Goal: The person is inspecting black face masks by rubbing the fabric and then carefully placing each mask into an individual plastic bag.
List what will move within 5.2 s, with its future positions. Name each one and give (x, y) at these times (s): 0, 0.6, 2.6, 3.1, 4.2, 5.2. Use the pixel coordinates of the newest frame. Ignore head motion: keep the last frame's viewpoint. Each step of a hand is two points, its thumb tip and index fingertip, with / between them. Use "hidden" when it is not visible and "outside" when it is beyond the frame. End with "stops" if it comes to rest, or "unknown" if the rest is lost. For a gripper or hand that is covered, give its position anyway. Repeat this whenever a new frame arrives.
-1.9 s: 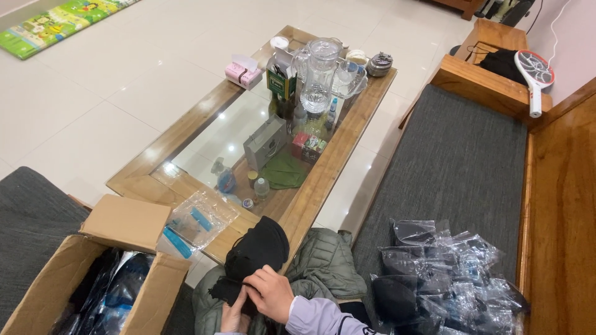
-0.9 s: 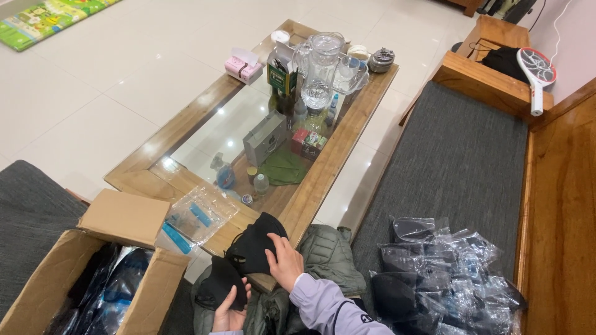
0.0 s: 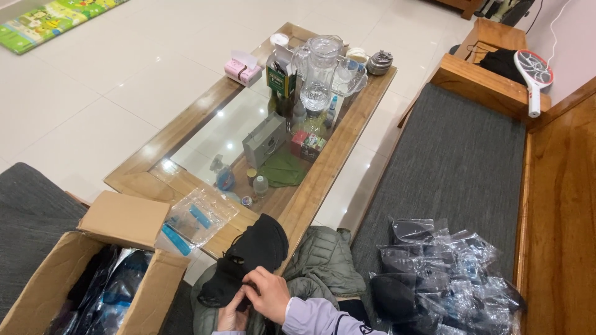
left hand: (240, 288)/(244, 286) (231, 289)/(239, 280) (239, 282)/(248, 272) (233, 284)/(245, 277) stops
right hand: (247, 288)/(246, 283) (268, 251)/(267, 244) (262, 260)/(263, 255) (272, 253)/(276, 234) (247, 288)/(243, 283) (264, 261)/(266, 244)

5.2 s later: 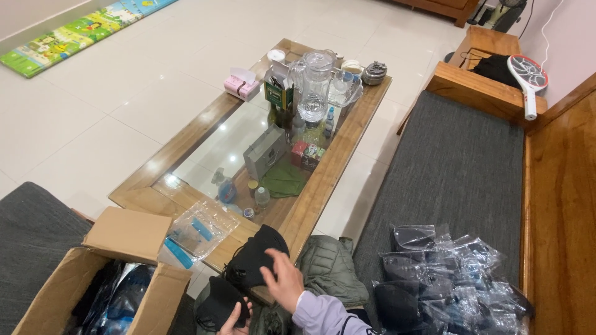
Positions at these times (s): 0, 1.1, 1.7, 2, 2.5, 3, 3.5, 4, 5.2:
small bunch of black face masks: (221, 303) (220, 299) (224, 298) (228, 296) (228, 290) hidden hidden hidden hidden
left hand: (238, 300)/(249, 292) (231, 298)/(244, 294) (234, 299)/(247, 293) (241, 306)/(246, 297) (239, 299)/(241, 288) (235, 297)/(238, 292) (238, 288)/(239, 287) (252, 272)/(238, 241) (255, 275)/(240, 241)
right hand: (264, 271)/(266, 254) (266, 266)/(268, 260) (272, 264)/(275, 243) (264, 269)/(267, 251) (249, 292)/(248, 287) (276, 258)/(278, 242) (269, 262)/(284, 234) (267, 266)/(277, 248) (266, 271)/(262, 251)

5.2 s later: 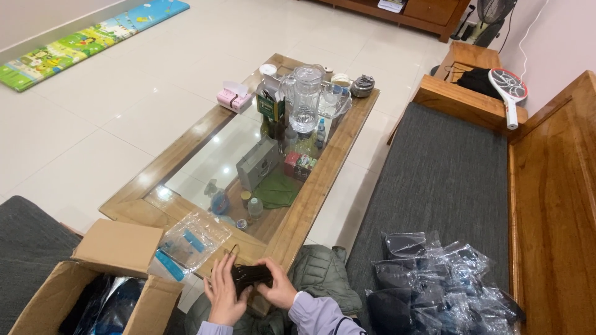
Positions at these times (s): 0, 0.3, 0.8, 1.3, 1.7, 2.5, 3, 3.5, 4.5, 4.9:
stack of black face masks: (251, 276) (254, 273) (256, 275) (258, 274) (255, 277) (244, 284) (264, 265) (270, 262) (262, 269) (261, 270)
clear plastic bag with blue strip: (190, 245) (190, 245) (190, 245) (190, 245) (190, 245) (190, 245) (190, 245) (225, 256) (230, 256) (221, 258)
left hand: (249, 289)/(234, 255) (246, 287)/(241, 260) (246, 291)/(245, 265) (243, 292)/(248, 267) (243, 288)/(238, 273) (225, 279)/(241, 269) (236, 259)/(220, 245) (245, 281)/(243, 270) (241, 271)/(239, 264) (234, 267)/(233, 265)
right hand: (260, 285)/(255, 265) (263, 284)/(259, 260) (261, 285)/(258, 265) (264, 283)/(260, 265) (263, 283)/(262, 267) (247, 286)/(255, 260) (273, 269)/(270, 260) (276, 267)/(276, 258) (265, 271)/(266, 263) (264, 272)/(266, 265)

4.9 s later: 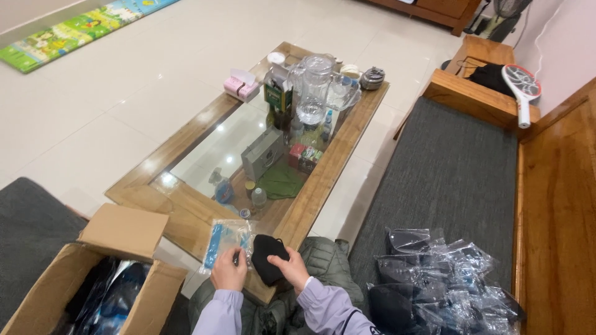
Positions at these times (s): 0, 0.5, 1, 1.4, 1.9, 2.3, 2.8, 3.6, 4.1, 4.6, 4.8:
stack of black face masks: (270, 258) (272, 261) (273, 255) (275, 263) (266, 267) (259, 261) (260, 286) (252, 261) (258, 261) (265, 261) (265, 263)
clear plastic bag with blue strip: (230, 244) (235, 237) (252, 234) (257, 245) (261, 259) (256, 260) (258, 283) (253, 260) (258, 259) (264, 260) (264, 262)
left hand: (242, 254)/(240, 252) (247, 259)/(247, 253) (262, 263)/(262, 253) (248, 270)/(222, 256) (260, 270)/(262, 260) (252, 267)/(258, 258) (262, 296)/(251, 258) (254, 277)/(247, 260) (257, 271)/(251, 256) (262, 272)/(258, 265) (261, 271)/(258, 265)
right hand: (272, 259)/(274, 253) (275, 260)/(273, 254) (273, 255)/(272, 244) (277, 257)/(276, 257) (273, 255)/(268, 257) (272, 268)/(270, 247) (283, 287)/(265, 271) (267, 273)/(271, 242) (272, 267)/(269, 247) (270, 270)/(266, 249) (271, 269)/(268, 255)

